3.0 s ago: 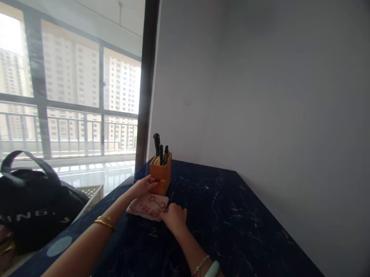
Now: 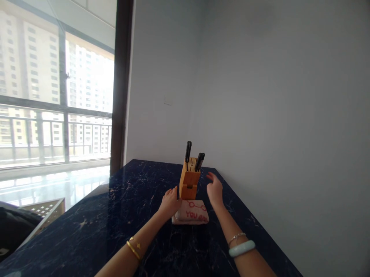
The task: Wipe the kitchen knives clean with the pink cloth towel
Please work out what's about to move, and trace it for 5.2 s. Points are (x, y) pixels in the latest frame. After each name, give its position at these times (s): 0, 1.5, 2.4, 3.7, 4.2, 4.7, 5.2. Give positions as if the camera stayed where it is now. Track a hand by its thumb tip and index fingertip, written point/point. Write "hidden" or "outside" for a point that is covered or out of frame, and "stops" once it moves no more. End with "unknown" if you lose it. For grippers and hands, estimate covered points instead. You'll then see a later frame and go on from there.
steel cleaver with black handle: (187, 160) (190, 133) (152, 209) (148, 234) (148, 239) stops
pink cloth towel: (191, 212) (191, 212) (195, 211) (184, 211) (169, 218) (173, 219) (172, 218)
left hand: (181, 198)/(178, 188) (164, 226)/(171, 225) (154, 212)/(159, 213) (142, 228)/(136, 245) (141, 249)/(138, 253) (144, 246)/(141, 250) (146, 245)/(139, 251)
right hand: (212, 183)/(207, 172) (186, 99)/(189, 104) (170, 216)/(164, 207) (188, 212)/(186, 212) (160, 223)/(157, 225) (160, 233)/(152, 224) (163, 230)/(153, 218)

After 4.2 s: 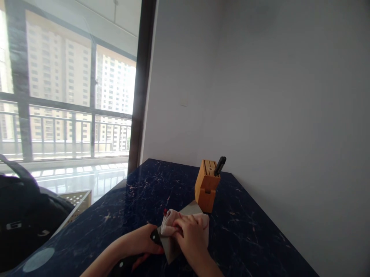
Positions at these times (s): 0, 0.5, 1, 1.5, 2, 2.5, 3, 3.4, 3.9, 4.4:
pink cloth towel: (185, 222) (189, 223) (188, 223) (186, 221) (196, 219) (204, 214) (193, 222) (198, 231) (198, 234) (202, 230)
left hand: (160, 251)/(157, 255) (163, 249)/(160, 253) (165, 248)/(158, 253) (157, 248)/(166, 242) (152, 250)/(166, 238) (152, 251)/(167, 240) (154, 250)/(166, 243) stops
right hand: (179, 226)/(175, 228) (179, 238)/(171, 227) (182, 235)/(172, 221) (178, 234)/(168, 222) (191, 229)/(182, 218) (200, 222)/(195, 205) (186, 236)/(177, 218) (187, 246)/(177, 232) (187, 248)/(182, 230) (191, 240)/(188, 229)

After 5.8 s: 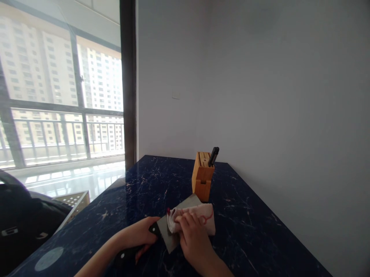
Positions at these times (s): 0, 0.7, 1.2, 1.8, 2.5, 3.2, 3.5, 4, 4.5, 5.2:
steel cleaver with black handle: (164, 229) (166, 228) (166, 229) (167, 229) (165, 232) (183, 218) (189, 213) stops
pink cloth towel: (193, 218) (202, 207) (204, 205) (208, 220) (196, 222) (197, 235) stops
right hand: (183, 231)/(176, 222) (193, 217)/(186, 202) (199, 212)/(193, 196) (197, 230)/(188, 221) (175, 230)/(171, 211) (170, 238)/(164, 231) (170, 234)/(163, 229) (171, 234)/(163, 228) (170, 235)/(163, 227) (171, 237)/(163, 232)

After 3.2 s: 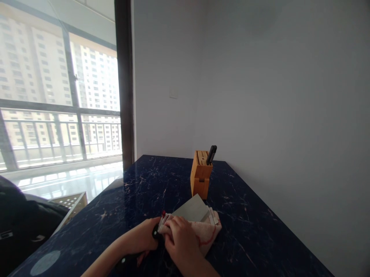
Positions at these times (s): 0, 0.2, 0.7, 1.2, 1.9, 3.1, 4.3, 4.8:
steel cleaver with black handle: (183, 215) (188, 211) (189, 211) (190, 211) (190, 212) (188, 212) (170, 228) (172, 230)
pink cloth towel: (197, 232) (197, 231) (197, 231) (198, 230) (198, 233) (200, 234) (220, 224) (224, 219)
right hand: (170, 236)/(164, 229) (170, 231)/(163, 227) (171, 232)/(164, 226) (171, 232)/(163, 224) (172, 234)/(163, 229) (170, 239)/(163, 227) (200, 218)/(198, 211) (204, 208)/(200, 200)

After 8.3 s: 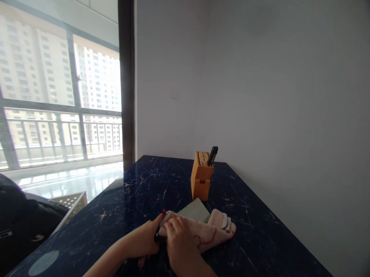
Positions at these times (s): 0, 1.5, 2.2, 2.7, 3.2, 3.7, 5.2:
pink cloth towel: (202, 232) (205, 235) (205, 235) (207, 235) (207, 237) stops

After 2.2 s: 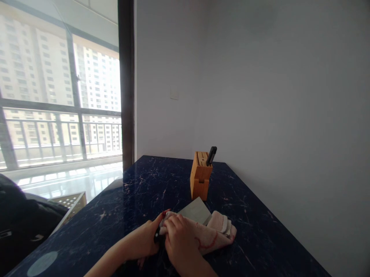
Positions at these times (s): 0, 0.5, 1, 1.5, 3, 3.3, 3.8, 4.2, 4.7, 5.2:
steel cleaver with black handle: (192, 212) (193, 212) (192, 213) (192, 213) (192, 214) (192, 213) (192, 213) (185, 218) (175, 235) (173, 229)
pink cloth towel: (204, 235) (206, 234) (206, 236) (206, 237) (207, 237) (207, 236) (208, 238) (211, 241) (233, 229) (233, 228)
right hand: (170, 234)/(163, 227) (170, 231)/(163, 229) (171, 235)/(163, 230) (172, 234)/(163, 230) (170, 234)/(162, 226) (171, 235)/(164, 228) (172, 238)/(163, 230) (174, 252)/(168, 240) (204, 211)/(197, 202) (205, 211)/(199, 203)

